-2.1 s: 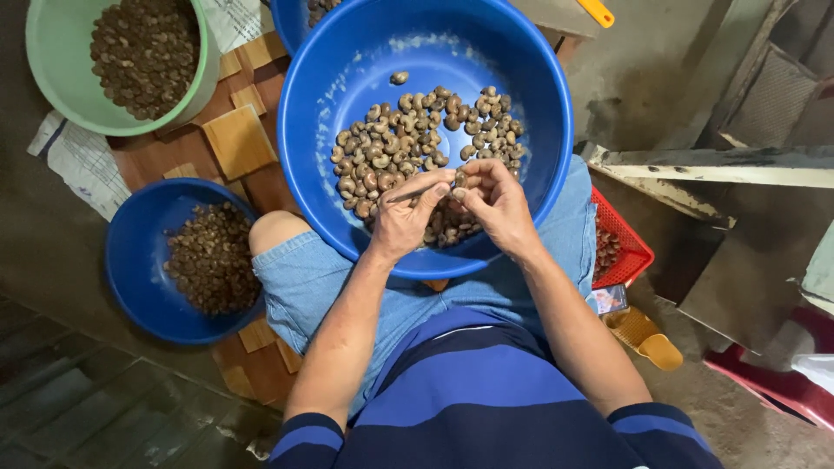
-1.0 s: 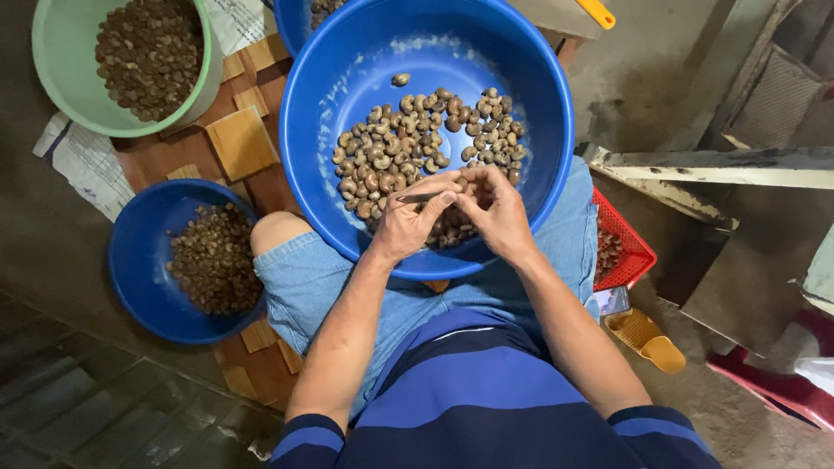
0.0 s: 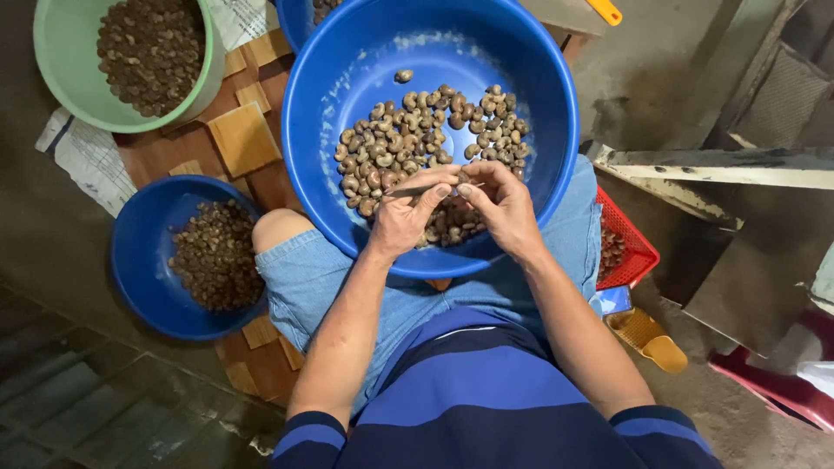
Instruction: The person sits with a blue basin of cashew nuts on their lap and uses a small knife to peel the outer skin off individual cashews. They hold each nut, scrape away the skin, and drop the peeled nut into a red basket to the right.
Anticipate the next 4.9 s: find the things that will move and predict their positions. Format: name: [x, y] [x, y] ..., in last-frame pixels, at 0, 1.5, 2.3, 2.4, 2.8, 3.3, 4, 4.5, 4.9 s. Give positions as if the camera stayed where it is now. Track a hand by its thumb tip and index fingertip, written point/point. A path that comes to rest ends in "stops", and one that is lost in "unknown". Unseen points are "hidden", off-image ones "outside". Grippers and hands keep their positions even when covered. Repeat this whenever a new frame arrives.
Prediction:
small dark knife: [410, 191] [391, 175] [370, 170] [370, 168] [385, 177] [412, 187] [408, 193] stops
brown cashew nuts: hidden hidden hidden hidden [446, 171] [462, 183] stops
left hand: [449, 181]/[460, 175] [414, 167]/[425, 158] [388, 156]/[394, 141] [389, 156]/[396, 143] [411, 168]/[420, 160] [436, 179]/[449, 170] stops
right hand: [460, 189]/[462, 170] [602, 238]/[617, 237] [446, 167]/[446, 148] [443, 166]/[443, 149] [449, 181]/[449, 161] [457, 193]/[460, 171] [462, 191]/[467, 170] [460, 192]/[469, 172] [456, 195]/[472, 177]

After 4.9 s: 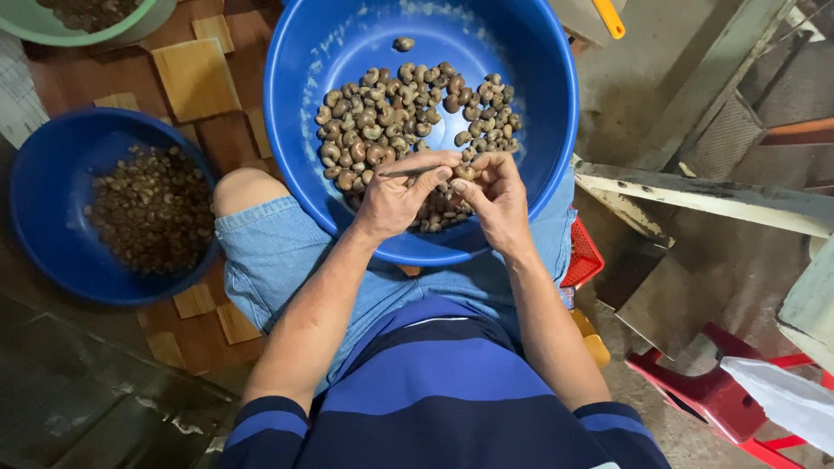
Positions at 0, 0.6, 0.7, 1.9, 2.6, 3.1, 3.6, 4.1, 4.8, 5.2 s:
small dark knife: [408, 172] [415, 178] [412, 178] [411, 179] [424, 181] [420, 178] [394, 155] [393, 155] [378, 148] [389, 149]
brown cashew nuts: [464, 173] [468, 175] [467, 173] [465, 167] [466, 173] [465, 179] [630, 196] hidden hidden hidden
left hand: [448, 166]/[461, 160] [452, 169]/[463, 161] [452, 169]/[463, 161] [450, 169]/[460, 159] [457, 177]/[467, 170] [456, 170]/[466, 164] [426, 146]/[436, 144] [422, 146]/[429, 140] [400, 134]/[415, 128] [427, 141]/[433, 145]
right hand: [455, 182]/[473, 166] [456, 180]/[471, 164] [458, 180]/[471, 163] [461, 180]/[466, 154] [454, 183]/[465, 161] [452, 186]/[465, 163] [613, 189]/[630, 186] [592, 220]/[598, 223] [463, 147]/[462, 136] [450, 155]/[458, 143]

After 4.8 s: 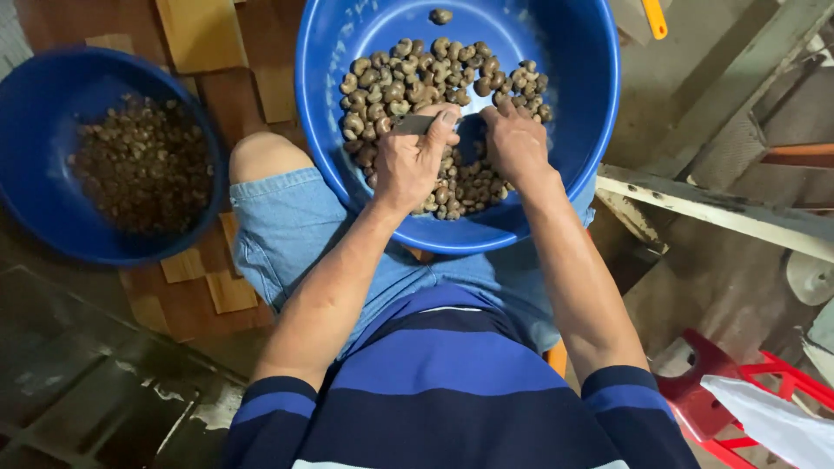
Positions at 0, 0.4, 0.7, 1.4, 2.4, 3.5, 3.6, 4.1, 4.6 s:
small dark knife: [417, 125] [428, 127] [456, 147] [455, 159] [462, 170] [459, 161] [458, 162] [464, 163] [458, 169]
brown cashew nuts: hidden [493, 133] [504, 162] [503, 164] [504, 167] [498, 161] [499, 160] [502, 160] [506, 158]
left hand: [444, 113]/[457, 108] [470, 123]/[473, 128] [490, 145]/[503, 146] [494, 160]/[508, 152] [502, 169]/[516, 159] [495, 161]/[510, 151] stops
right hand: [489, 133]/[489, 121] [484, 141]/[494, 128] [494, 170]/[507, 145] [486, 174]/[501, 152] [486, 174]/[503, 152] [492, 172]/[501, 143] [494, 169]/[501, 139] [494, 170]/[496, 139] [507, 167]/[495, 141]

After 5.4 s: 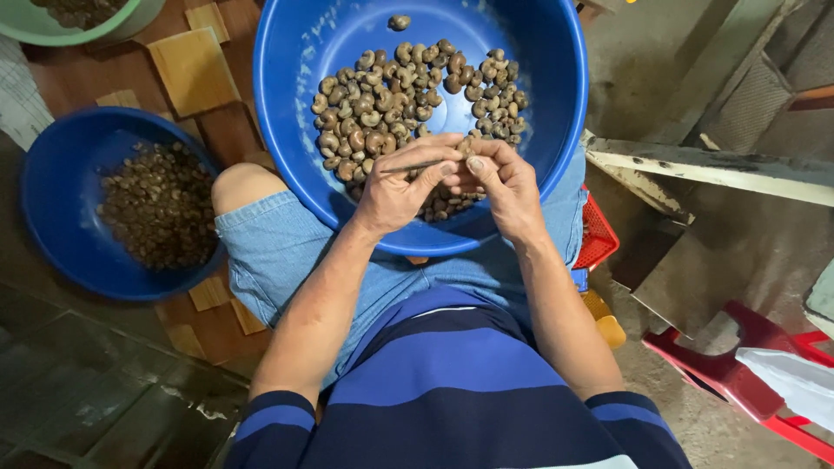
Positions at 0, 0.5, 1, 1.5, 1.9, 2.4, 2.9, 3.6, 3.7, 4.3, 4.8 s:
small dark knife: [412, 167] [414, 164] [408, 166] [399, 148] [394, 144] [382, 139] [389, 139] [411, 162] [414, 163] [415, 166] [416, 172]
brown cashew nuts: [465, 149] [460, 156] [466, 150] [617, 179] hidden hidden hidden hidden hidden hidden hidden
left hand: [448, 159]/[460, 149] [444, 155]/[455, 145] [449, 156]/[458, 146] [437, 141]/[444, 137] [422, 137]/[431, 129] [414, 129]/[421, 118] [415, 131]/[424, 122] [449, 154]/[460, 138] stops
right hand: [472, 161]/[461, 149] [464, 162]/[455, 155] [473, 160]/[459, 155] [625, 168]/[635, 164] [612, 213]/[628, 212] [451, 140]/[444, 130] [457, 151]/[460, 136] [467, 159]/[471, 137] stops

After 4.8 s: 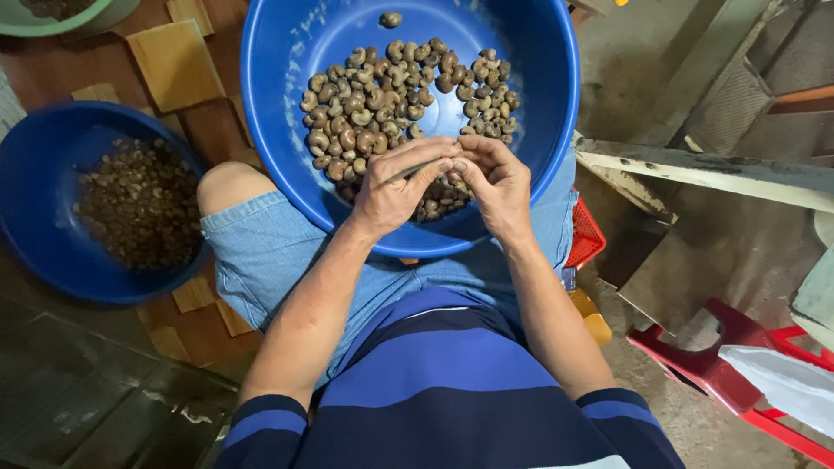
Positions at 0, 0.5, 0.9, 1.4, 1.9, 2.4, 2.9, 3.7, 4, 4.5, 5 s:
small dark knife: [409, 171] [412, 172] [408, 168] [409, 173] [407, 171] [412, 174] [411, 172] [408, 168] [415, 171] [412, 169] [386, 147]
left hand: [445, 155]/[458, 140] [445, 156]/[457, 141] [443, 156]/[457, 140] [448, 159]/[459, 143] [443, 156]/[456, 138] [450, 156]/[461, 144] [447, 156]/[456, 141] [446, 156]/[454, 144] [449, 156]/[460, 143] [445, 154]/[455, 146] [424, 139]/[434, 131]
right hand: [458, 160]/[462, 138] [470, 152]/[454, 142] [472, 151]/[455, 142] [479, 149]/[462, 144] [469, 153]/[461, 143] [468, 153]/[455, 143] [457, 161]/[448, 149] [462, 155]/[449, 145] [459, 160]/[450, 144] [459, 162]/[456, 143] [611, 175]/[616, 173]

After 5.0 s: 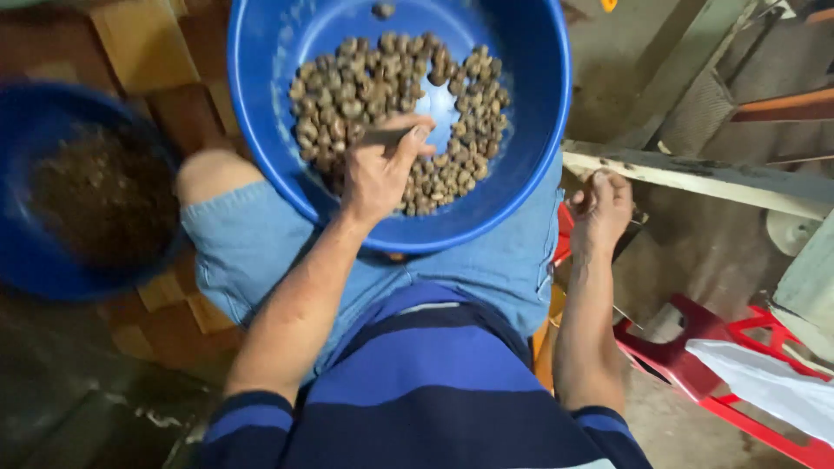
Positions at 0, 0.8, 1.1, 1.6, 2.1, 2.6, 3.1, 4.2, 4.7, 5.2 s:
small dark knife: [384, 137] [367, 123] [368, 126] [374, 127] [401, 148] [403, 152] [410, 160] stops
left hand: [424, 129]/[434, 121] [398, 115]/[410, 106] [399, 115]/[406, 108] [404, 118]/[415, 112] [440, 141]/[458, 131] [446, 146]/[460, 139] [453, 157]/[462, 148] [453, 150]/[467, 141] stops
right hand: [598, 172]/[602, 170] [444, 149]/[439, 133] [431, 161]/[424, 130] [422, 141]/[430, 120] [458, 154]/[459, 128] [462, 153]/[460, 129] [469, 153]/[462, 128] [454, 166]/[452, 130] stops

